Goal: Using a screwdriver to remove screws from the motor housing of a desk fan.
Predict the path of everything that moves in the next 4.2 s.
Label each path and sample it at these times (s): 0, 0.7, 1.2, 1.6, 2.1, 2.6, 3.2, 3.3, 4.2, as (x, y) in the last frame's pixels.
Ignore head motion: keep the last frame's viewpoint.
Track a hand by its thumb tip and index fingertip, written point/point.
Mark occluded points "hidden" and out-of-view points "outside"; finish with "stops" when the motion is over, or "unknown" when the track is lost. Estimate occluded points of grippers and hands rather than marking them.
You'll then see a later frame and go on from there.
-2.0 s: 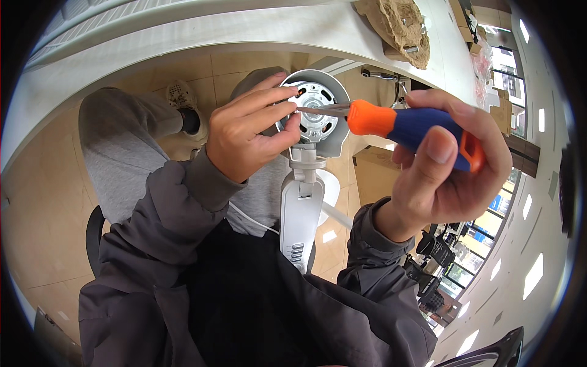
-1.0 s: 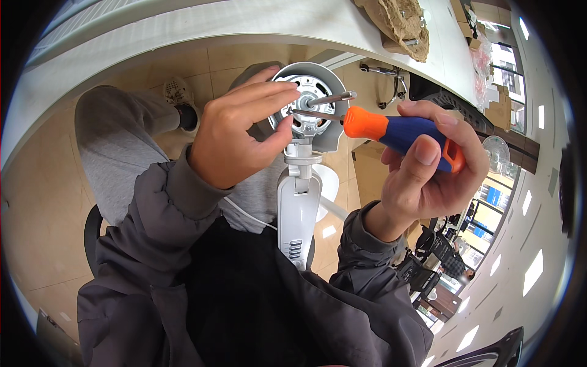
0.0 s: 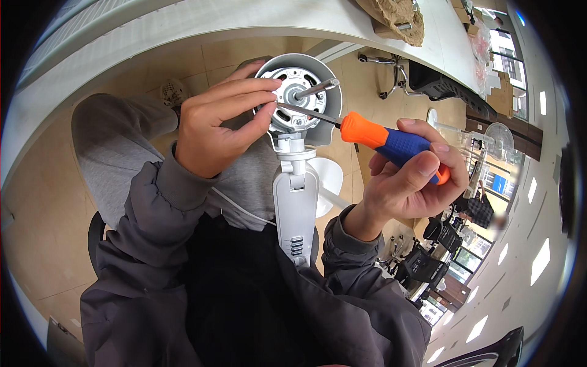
orange and blue screwdriver: (376, 137) (381, 146) (360, 162) (364, 162) (369, 159) (371, 157) (379, 148) (377, 146) (384, 128)
left hand: (265, 107)/(274, 93) (268, 114)/(280, 94) (266, 115)/(279, 94) (266, 115)/(279, 94) (267, 113)/(280, 91) (271, 110)/(281, 93) (276, 115)/(284, 98) (276, 115)/(285, 99) (278, 115)/(285, 103)
right hand: (430, 160)/(443, 144) (434, 175)/(445, 159) (395, 201)/(426, 181) (399, 200)/(429, 181) (411, 199)/(436, 181) (420, 197)/(444, 178) (439, 175)/(451, 159) (437, 174)/(449, 158) (451, 156)/(457, 104)

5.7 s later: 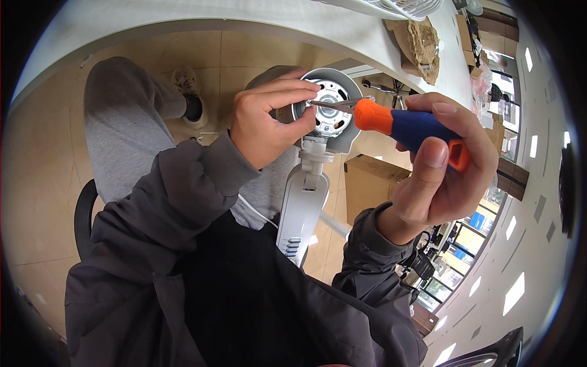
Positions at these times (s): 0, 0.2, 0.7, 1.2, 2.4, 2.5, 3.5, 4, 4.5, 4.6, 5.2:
orange and blue screwdriver: (396, 124) (391, 120) (385, 112) (373, 98) (394, 93) (394, 95) (408, 120) (404, 112) (415, 125) (406, 114) (416, 125)
white fan body with exposed motor: (314, 163) (313, 163) (312, 163) (312, 163) (319, 168) (319, 168) (322, 171) stops
left hand: (309, 109)/(317, 93) (311, 111)/(319, 92) (310, 110)/(318, 89) (312, 110)/(314, 89) (326, 109)/(329, 90) (326, 109)/(329, 90) (341, 121)/(343, 93) (345, 124)/(347, 96) (350, 127)/(352, 100) (346, 125)/(347, 97) (350, 128)/(352, 100)
right hand: (437, 133)/(449, 99) (426, 129)/(443, 95) (412, 111)/(430, 79) (378, 87)/(396, 60) (396, 89)/(421, 65) (401, 80)/(423, 64) (428, 108)/(439, 105) (416, 114)/(433, 108) (453, 86)/(456, 82) (454, 89)/(442, 87) (440, 114)/(450, 104)

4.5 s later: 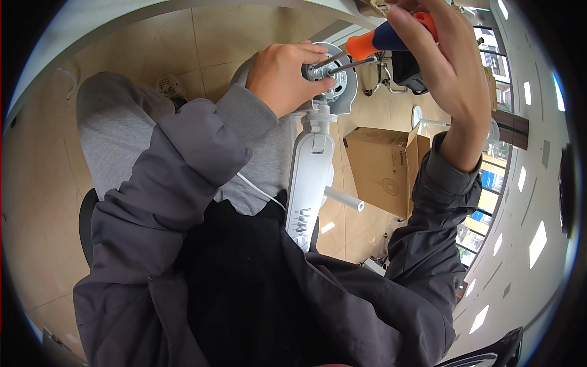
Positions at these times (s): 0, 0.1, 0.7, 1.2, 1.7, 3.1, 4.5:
right hand: outside (403, 4)/(396, 11) (397, 27)/(409, 22) (397, 1)/(394, 3) (412, 34)/(412, 24) (398, 11)/(391, 1) (395, 22)/(388, 11)

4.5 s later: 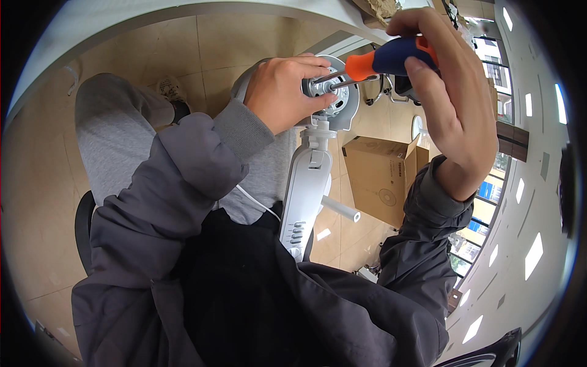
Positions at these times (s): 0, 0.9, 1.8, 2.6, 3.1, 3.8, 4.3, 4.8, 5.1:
orange and blue screwdriver: (378, 61) (381, 66) (388, 73) (377, 74) (380, 70) (377, 67) (489, 72) (398, 14) (397, 16)
right hand: (408, 45)/(400, 31) (415, 78)/(409, 44) (385, 92)/(401, 68) (369, 95)/(386, 64) (379, 77)/(393, 59) (372, 72)/(387, 61) (507, 70)/(510, 73) (389, 11)/outside (389, 20)/outside

